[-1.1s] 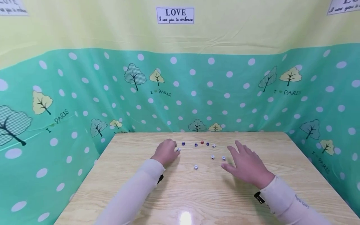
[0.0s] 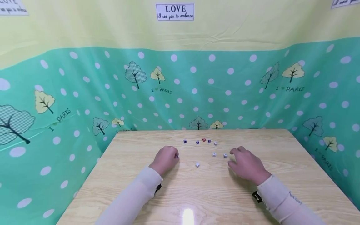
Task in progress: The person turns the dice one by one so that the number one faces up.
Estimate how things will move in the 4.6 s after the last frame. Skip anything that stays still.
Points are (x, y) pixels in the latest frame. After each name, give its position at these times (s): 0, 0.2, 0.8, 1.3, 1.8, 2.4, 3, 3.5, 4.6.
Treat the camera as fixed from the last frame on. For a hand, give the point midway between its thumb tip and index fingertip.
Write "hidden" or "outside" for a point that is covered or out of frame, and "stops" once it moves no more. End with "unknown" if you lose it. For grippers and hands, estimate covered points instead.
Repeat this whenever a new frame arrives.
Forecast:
white die: (226, 156) (226, 156) (226, 156) (226, 156) (226, 156) (224, 159) (224, 180) (224, 189) (222, 190)
left hand: (175, 160) (175, 167) (179, 192) (178, 195) stops
right hand: (229, 159) (229, 161) (233, 165) (232, 163) (226, 158) (224, 163) (224, 184) (224, 193) (221, 194)

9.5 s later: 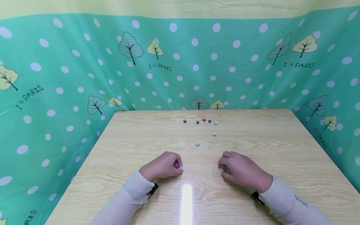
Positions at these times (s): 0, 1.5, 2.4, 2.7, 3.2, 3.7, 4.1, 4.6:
white die: (222, 170) (222, 168) (223, 168) (227, 163) (237, 153) (245, 148) (248, 147) (249, 148)
right hand: (220, 173) (221, 171) (223, 170) (226, 166) (236, 156) (244, 150) (247, 149) (248, 149)

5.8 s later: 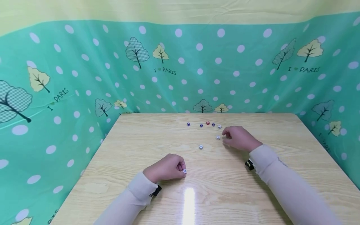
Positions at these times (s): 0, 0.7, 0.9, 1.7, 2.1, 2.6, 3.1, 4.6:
white die: (218, 137) (219, 137) (220, 138) (229, 165) (230, 170) stops
right hand: (222, 139) (217, 139) (219, 141) (228, 168) (228, 173) (228, 174) (227, 174) (229, 172)

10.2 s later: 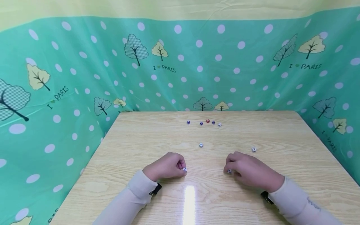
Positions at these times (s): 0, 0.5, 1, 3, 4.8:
white die: (229, 171) (230, 171) (230, 170) (231, 171) (251, 150)
right hand: (229, 174) (229, 173) (228, 174) (230, 174) (250, 153)

